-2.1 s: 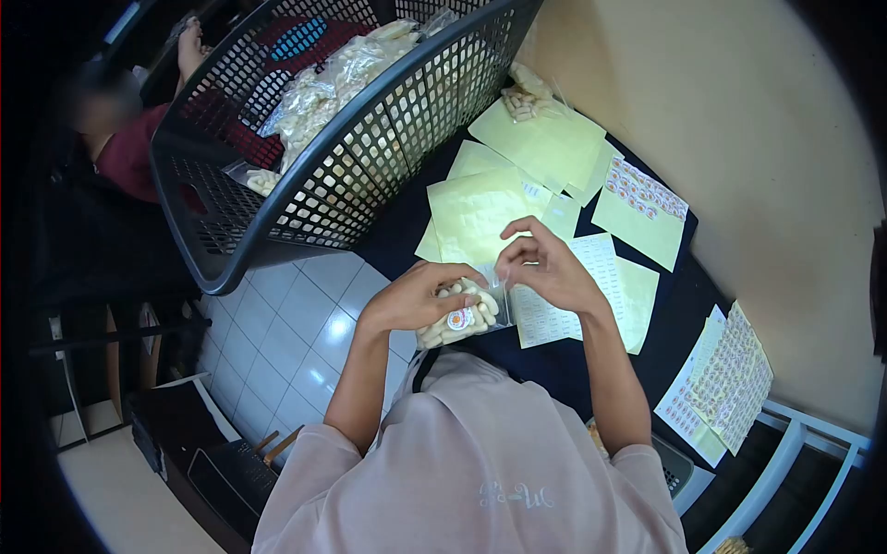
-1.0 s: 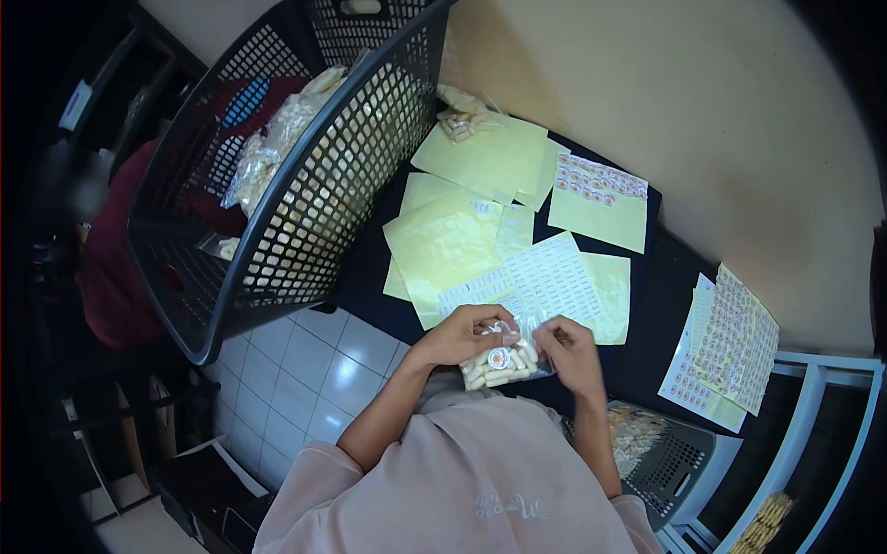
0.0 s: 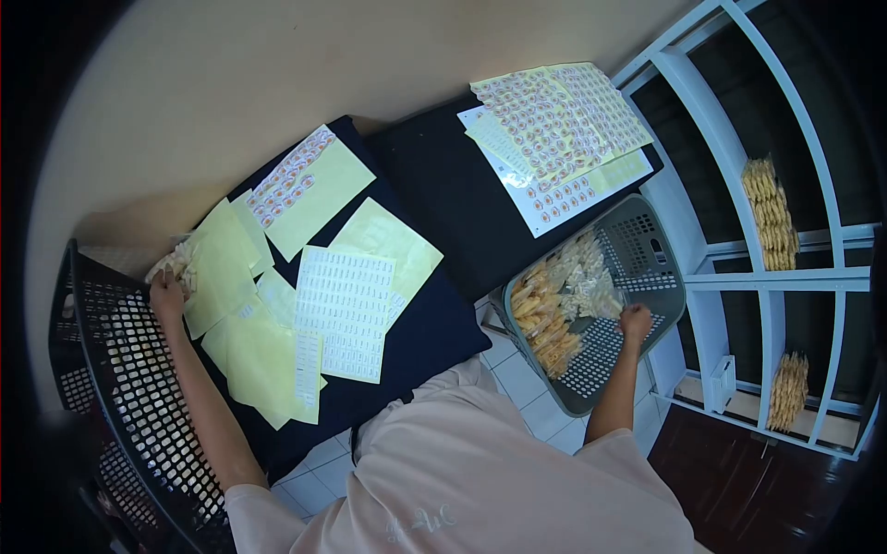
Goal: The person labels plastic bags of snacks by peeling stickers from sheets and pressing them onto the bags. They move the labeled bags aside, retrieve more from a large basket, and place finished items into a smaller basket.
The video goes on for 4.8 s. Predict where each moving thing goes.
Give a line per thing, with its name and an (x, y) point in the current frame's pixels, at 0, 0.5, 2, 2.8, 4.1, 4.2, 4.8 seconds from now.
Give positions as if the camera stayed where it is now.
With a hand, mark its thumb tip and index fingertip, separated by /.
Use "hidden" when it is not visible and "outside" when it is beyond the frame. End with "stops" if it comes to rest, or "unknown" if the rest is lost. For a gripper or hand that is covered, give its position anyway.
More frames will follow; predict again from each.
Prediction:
clear bag of white snack sticks: (597, 295) (577, 274) hidden hidden hidden hidden hidden
clear bag of white snack sticks: (164, 270) (181, 298) (280, 455) (306, 466) (293, 435) (276, 432) (248, 440)
left hand: (168, 265)/(164, 269) (192, 326)/(190, 325) (242, 448)/(247, 440) (266, 445)/(283, 447) (278, 437)/(269, 425) (261, 436)/(251, 423) (230, 441)/(229, 421)
right hand: (628, 304)/(629, 307) (627, 219)/(642, 210) (268, 410)/(272, 414) (305, 449)/(317, 445) (313, 188)/(311, 180) (306, 191)/(308, 182) (247, 436)/(242, 429)

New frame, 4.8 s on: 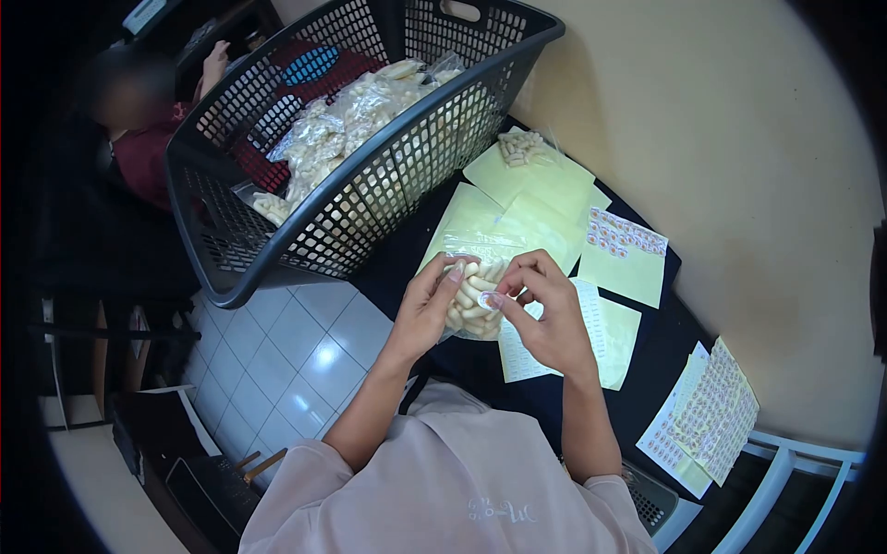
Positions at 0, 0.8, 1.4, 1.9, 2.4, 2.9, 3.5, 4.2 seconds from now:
clear bag of white snack sticks: (474, 294) (463, 284) (453, 294) (439, 299) (470, 288) (465, 290) (441, 321) (448, 294)
left hand: (459, 269)/(475, 262) (462, 288)/(454, 262) (461, 299)/(442, 272) (423, 265)/(440, 266) (457, 245)/(486, 263) (460, 264)/(459, 259) (430, 275)/(431, 280) (438, 256)/(451, 254)
right hand: (498, 300)/(504, 293) (474, 294)/(497, 270) (459, 316)/(465, 292) (498, 305)/(498, 294) (493, 280)/(497, 270) (503, 278)/(504, 275) (484, 283)/(482, 278) (480, 283)/(477, 275)

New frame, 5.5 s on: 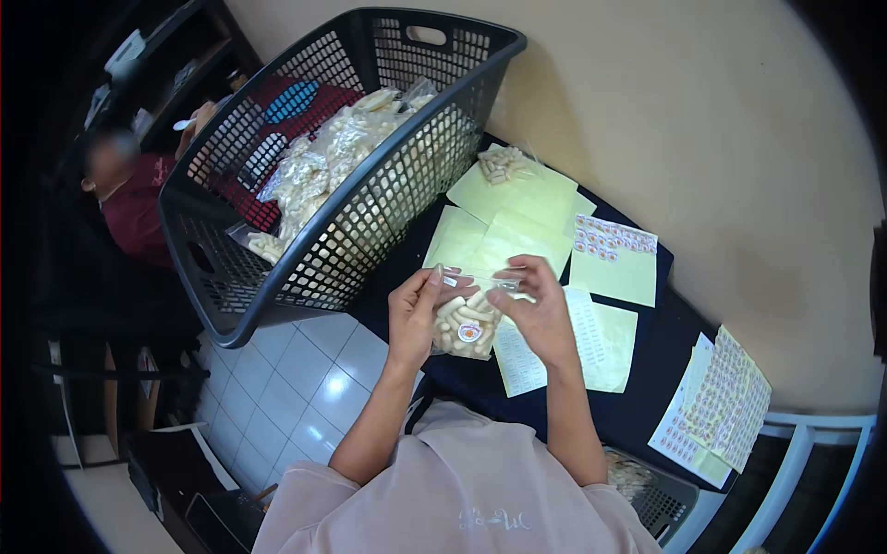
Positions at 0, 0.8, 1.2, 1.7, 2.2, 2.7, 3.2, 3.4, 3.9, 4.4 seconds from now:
clear bag of white snack sticks: (467, 317) (493, 349) (476, 317) (532, 342) (713, 498) (605, 507) hidden hidden hidden hidden
clear bag of white snack sticks: (503, 163) (503, 163) (503, 163) (503, 163) (503, 163) (502, 160) (511, 174) (540, 221) (530, 339) (503, 375)
left hand: (440, 273)/(458, 275) (500, 304)/(497, 312) (447, 264)/(456, 279) (543, 337)/(550, 330) (498, 263)/(505, 252) (503, 186)/(515, 159) (500, 181)/(505, 162) (520, 223)/(538, 209) (508, 336)/(529, 325) (506, 351)/(508, 351)
right hand: (491, 295)/(510, 265) (502, 319)/(505, 328) (546, 337)/(553, 354) (558, 346)/(560, 320) (707, 510)/(707, 507) (617, 522)/(619, 525) (719, 428)/(727, 424) (682, 342)/(686, 330) (544, 332)/(542, 326) (515, 357)/(515, 356)

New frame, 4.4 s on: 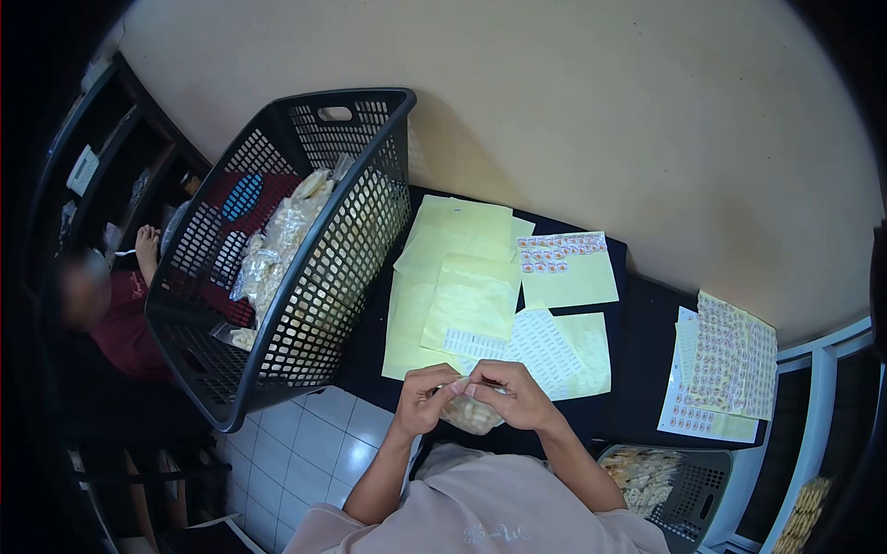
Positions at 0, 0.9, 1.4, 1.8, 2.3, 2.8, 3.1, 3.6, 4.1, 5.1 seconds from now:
clear bag of white snack sticks: (471, 409) (470, 394) (481, 405) (480, 382) (444, 363) (433, 342) (430, 331) (431, 337) (442, 360) (425, 352)
left hand: (462, 388)/(466, 387) (466, 368)/(472, 372) (444, 353)/(471, 350) (470, 375)/(477, 363) (440, 370)/(436, 349) (447, 366)/(426, 333) (452, 357)/(430, 320) (454, 365)/(440, 330) (455, 384)/(445, 347) (431, 364)/(433, 345)
right hand: (470, 391)/(472, 390) (482, 379)/(487, 381) (485, 373)/(493, 383) (499, 335)/(520, 351) (563, 267)/(569, 262) (569, 268)/(568, 267) (503, 314)/(510, 307) (449, 342)/(458, 326) (452, 349)/(452, 349) (450, 349)/(458, 345)

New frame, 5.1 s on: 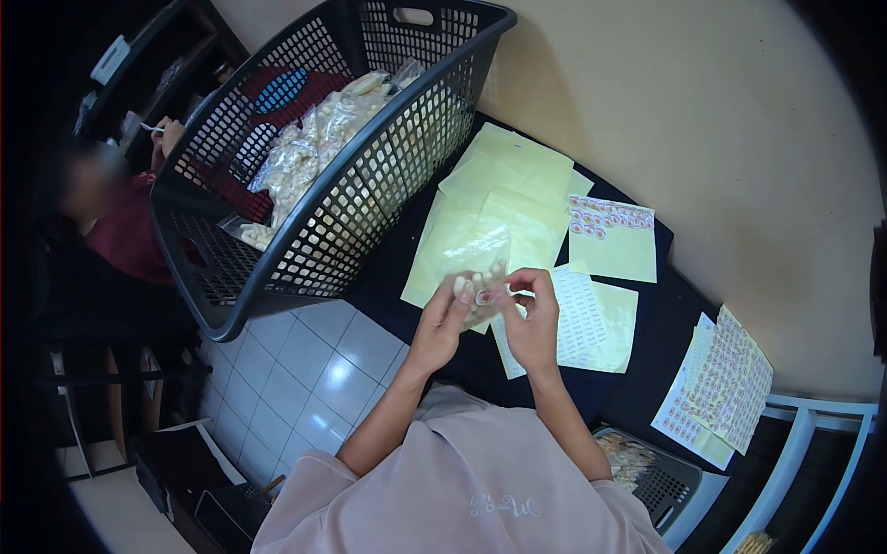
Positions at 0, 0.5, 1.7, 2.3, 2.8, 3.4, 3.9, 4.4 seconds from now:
clear bag of white snack sticks: (475, 284) (553, 325) (443, 297) (453, 296) (468, 296) (487, 325) (486, 334) (509, 338)
left hand: (471, 299)/(477, 279) (530, 352)/(542, 335) (450, 266)/(464, 267) (435, 255)/(460, 258) (451, 279)/(460, 264) (479, 302)/(483, 279) (463, 293)/(475, 293) (508, 316)/(510, 315)
right hand: (498, 287)/(507, 284) (604, 293)/(562, 320) (487, 282)/(492, 271) (487, 279)/(493, 276) (504, 280)/(508, 274) (491, 285)/(507, 278) (525, 294)/(542, 292) (529, 324)/(526, 318)

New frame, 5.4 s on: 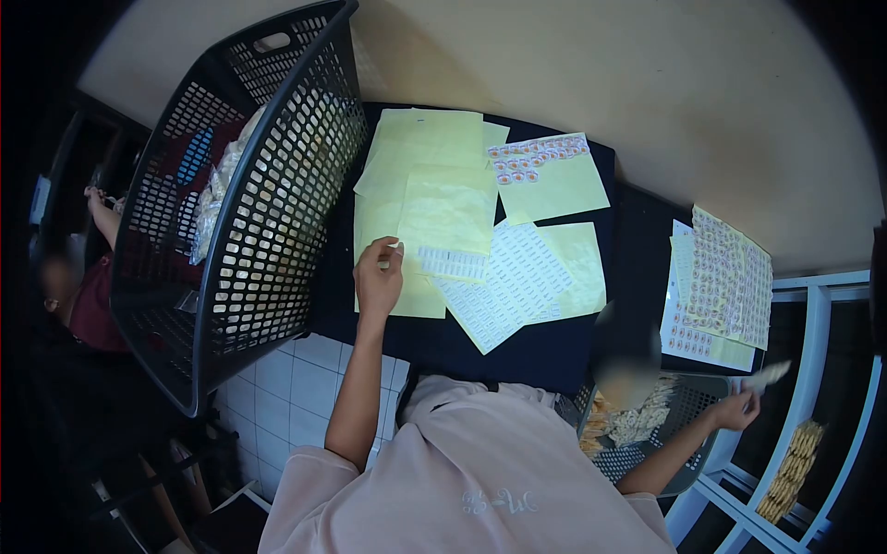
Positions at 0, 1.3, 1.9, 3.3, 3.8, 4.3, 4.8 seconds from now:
left hand: (400, 250)/(395, 241) (417, 267)/(394, 239) (421, 300)/(412, 283) (148, 471)/(145, 441) (175, 263)/(183, 235) (214, 297)/(242, 271) (147, 215)/(153, 194)
right hand: (752, 386)/(753, 389) (597, 204)/(598, 203) (449, 164)/(463, 147) (567, 169)/(568, 162) (597, 134)/(595, 124) (205, 183)/(201, 174) (154, 294)/(145, 280)

